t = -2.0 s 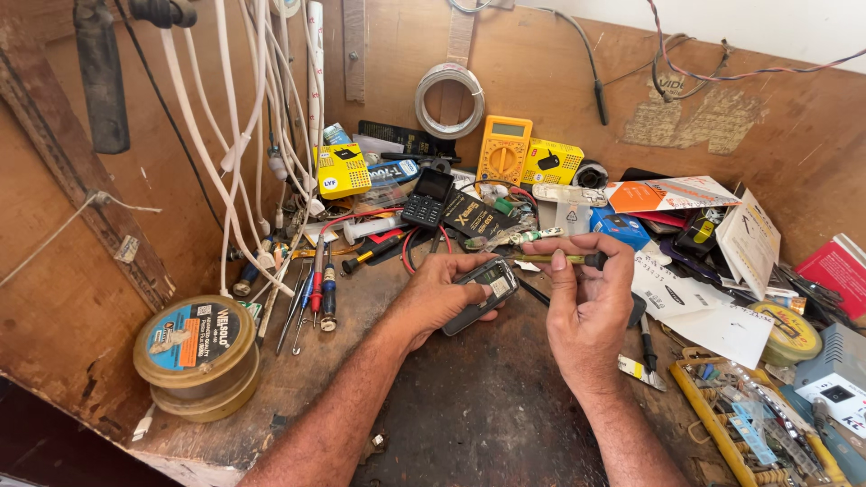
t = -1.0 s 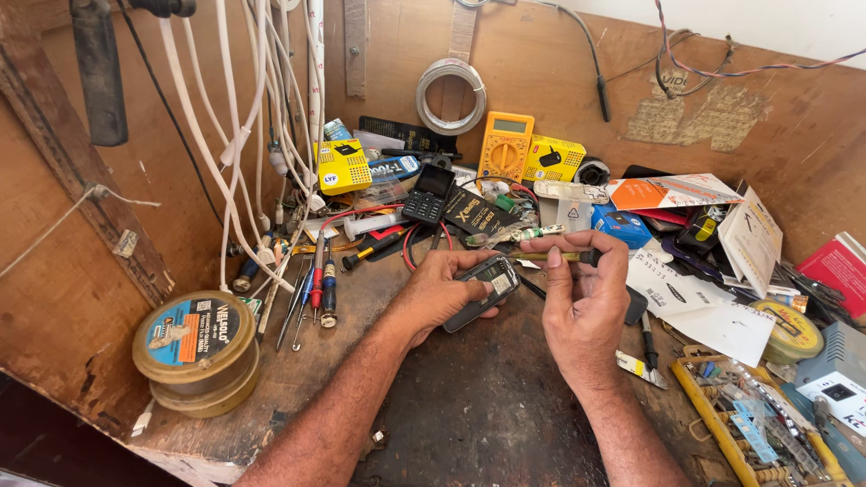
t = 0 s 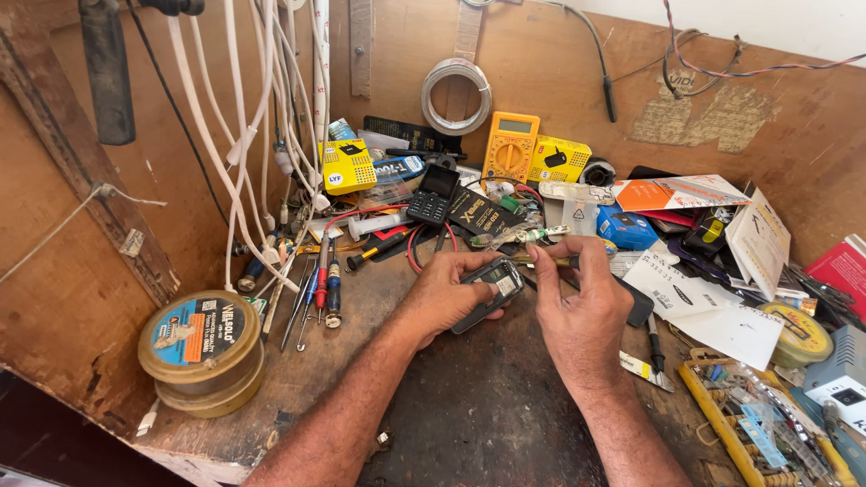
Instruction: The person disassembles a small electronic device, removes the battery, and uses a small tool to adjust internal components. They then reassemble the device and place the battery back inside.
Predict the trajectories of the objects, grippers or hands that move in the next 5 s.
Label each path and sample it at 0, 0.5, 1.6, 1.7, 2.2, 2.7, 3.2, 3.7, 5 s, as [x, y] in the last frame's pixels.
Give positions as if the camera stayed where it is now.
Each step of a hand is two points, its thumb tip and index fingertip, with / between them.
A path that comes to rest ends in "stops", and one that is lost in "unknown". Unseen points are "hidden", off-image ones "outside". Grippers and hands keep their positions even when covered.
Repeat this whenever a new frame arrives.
yellow-green screwdriver with black cap: [555, 261] [548, 253] [532, 235] [531, 236] [530, 231] [530, 231] [518, 229] [511, 235] [519, 234]
right hand: [537, 250]/[557, 249] [536, 250]/[553, 240] [518, 238]/[546, 229] [522, 245]/[542, 224] [524, 238]/[540, 222] [527, 236]/[550, 229] [517, 234]/[542, 224] [514, 233]/[530, 216] [519, 245]/[526, 234]

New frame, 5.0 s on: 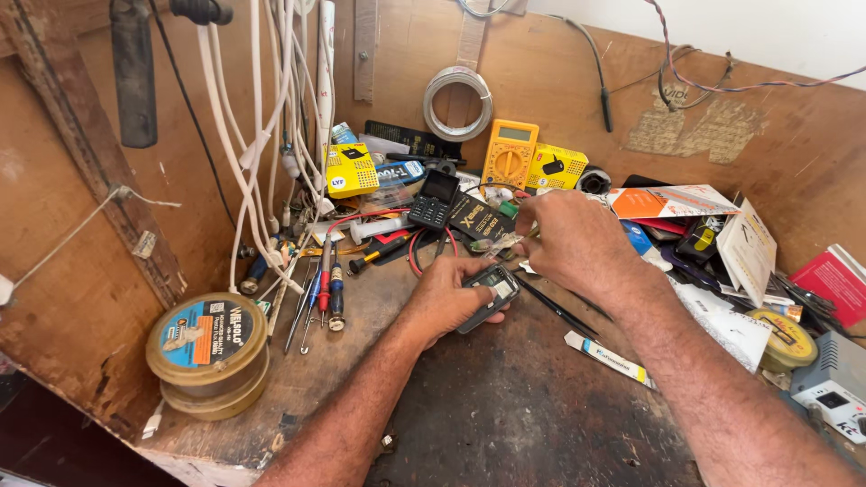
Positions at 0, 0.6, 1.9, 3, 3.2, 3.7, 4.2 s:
dark grey phone with open back: [486, 298] [485, 297] [493, 282] [494, 309] [504, 311] [509, 318] [514, 313]
yellow-green screwdriver with black cap: [522, 238] [517, 240] [613, 244] [571, 273] [544, 283] [539, 284] [538, 278]
left hand: [494, 292]/[505, 272] [495, 292]/[505, 273] [502, 259]/[510, 267] [490, 276]/[481, 245] [489, 281]/[502, 263] [490, 285]/[500, 270] [490, 285]/[495, 270]
right hand: [522, 249]/[529, 238] [513, 250]/[533, 238] [638, 240]/[631, 245] [553, 280]/[567, 273] [545, 297]/[554, 289] [550, 297]/[562, 290] [540, 300]/[549, 289]

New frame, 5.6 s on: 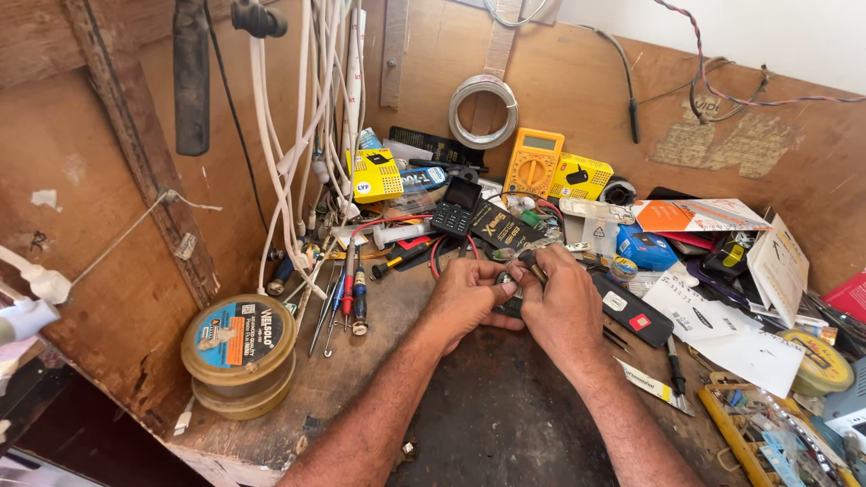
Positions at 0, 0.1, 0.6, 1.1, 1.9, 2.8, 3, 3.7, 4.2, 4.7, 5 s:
dark grey phone with open back: [511, 299] [509, 300] [508, 300] [526, 301] [536, 302] [526, 301] [525, 301] [523, 300] [525, 301] stops
yellow-green screwdriver with black cap: [533, 269] [530, 269] [530, 270] [546, 261] [600, 256] [560, 269] [559, 268] [553, 269] [551, 262] [538, 257] [525, 260]
right hand: [519, 268]/[535, 273] [516, 268]/[533, 273] [513, 269]/[520, 269] [535, 257]/[533, 250] [580, 253]/[615, 230] [544, 274]/[576, 235] [542, 274]/[574, 234] [536, 274]/[565, 237] [536, 256]/[562, 233] [529, 262]/[547, 243] [528, 258]/[549, 245]

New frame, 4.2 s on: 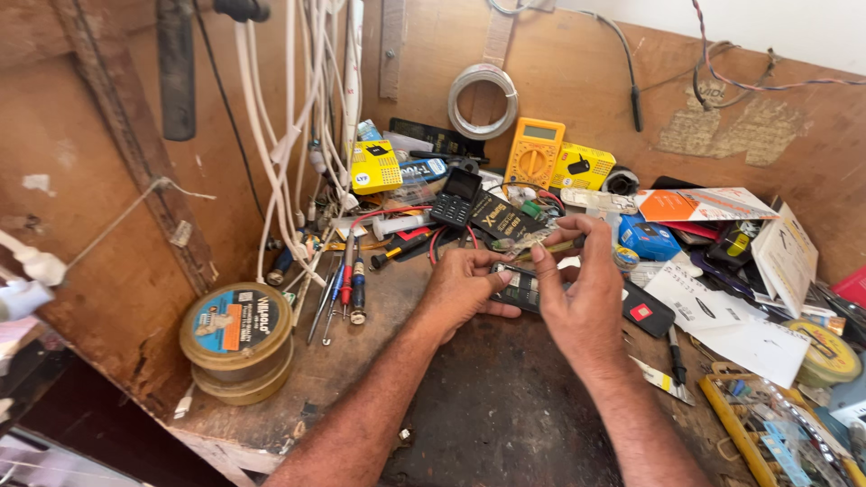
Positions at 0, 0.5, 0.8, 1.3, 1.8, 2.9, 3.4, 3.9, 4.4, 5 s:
yellow-green screwdriver with black cap: [549, 250] [536, 245] [523, 249] [526, 246] [524, 249] [534, 245] [520, 251] [538, 247] [515, 252] [513, 252]
right hand: [534, 245]/[561, 221] [528, 250]/[546, 231] [527, 247]/[548, 233] [530, 251]/[540, 230] [532, 248]/[546, 232] [534, 250]/[547, 238] [519, 246]/[533, 242] [533, 259]/[542, 249] [518, 252]/[534, 244] [516, 253]/[529, 243]

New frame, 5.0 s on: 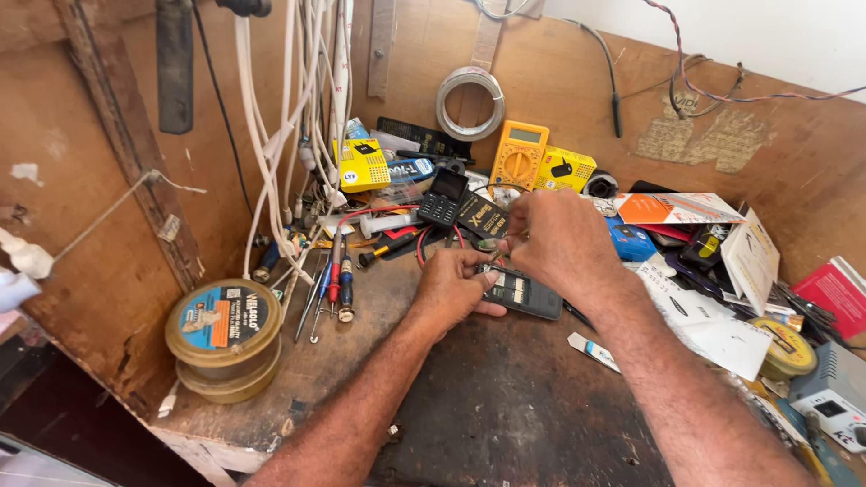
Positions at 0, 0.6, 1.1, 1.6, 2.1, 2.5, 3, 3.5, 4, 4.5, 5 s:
dark grey phone with open back: [521, 291] [522, 290] [505, 248] [508, 262] [507, 269] [502, 255] [493, 250] [487, 254] [485, 254] [483, 254] [492, 261]
yellow-green screwdriver with black cap: [503, 249] [563, 256] [581, 307] [562, 313] stops
red SIM card: hidden hidden hidden [635, 317] [640, 318] [609, 305] [564, 287] [524, 267] [538, 278] [535, 265] [526, 273]
left hand: [494, 274]/[496, 261] [493, 274]/[499, 263] [484, 257]/[481, 238] [502, 248]/[529, 259] [490, 235]/[530, 256] [483, 233]/[522, 243] [468, 232]/[505, 236] [482, 244]/[500, 241] [459, 226]/[501, 238] [460, 231]/[499, 243] [477, 247]/[491, 228]
right hand: [505, 250]/[518, 241] [542, 243]/[553, 248] [569, 303]/[575, 302] [639, 306]/[647, 307] [615, 317]/[641, 318] [589, 290]/[600, 288] [566, 285]/[569, 279] [532, 267]/[538, 245] [549, 278]/[533, 267] [543, 276]/[546, 264] [541, 276]/[538, 268]

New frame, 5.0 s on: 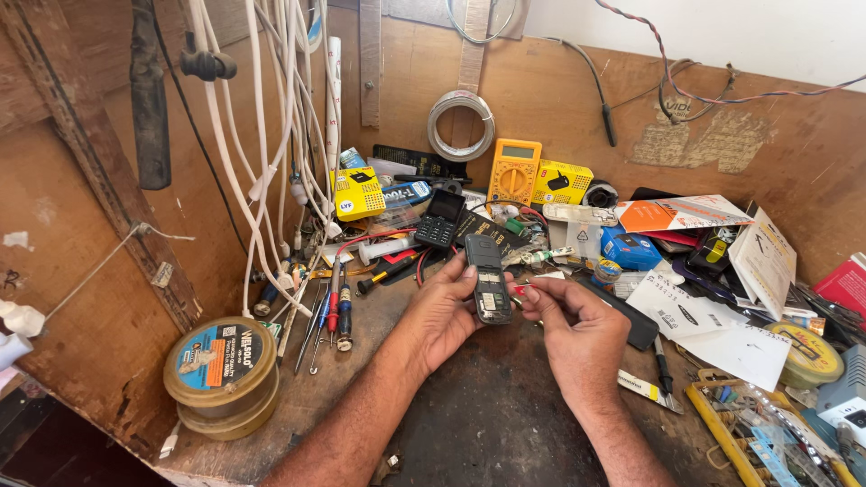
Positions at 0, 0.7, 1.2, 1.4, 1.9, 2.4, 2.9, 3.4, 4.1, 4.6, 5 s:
red SIM card: [518, 289] [507, 291] [500, 289] [497, 291] [496, 291] [494, 294] [493, 296] [486, 294] [471, 285] stops
left hand: [471, 266]/[485, 246] [485, 275]/[495, 251] [487, 278]/[492, 250] [488, 276]/[495, 250] [488, 276]/[492, 248] [478, 274]/[489, 250] [477, 277]/[490, 251] [470, 276]/[477, 247] [459, 272]/[463, 240] stops
right hand: [533, 292]/[531, 284] [517, 303]/[516, 291] [514, 305]/[512, 293] [512, 308]/[509, 294] [509, 309]/[504, 296] [505, 311]/[496, 298] [496, 305]/[500, 292] [496, 310]/[503, 278] [465, 325]/[478, 277] stops

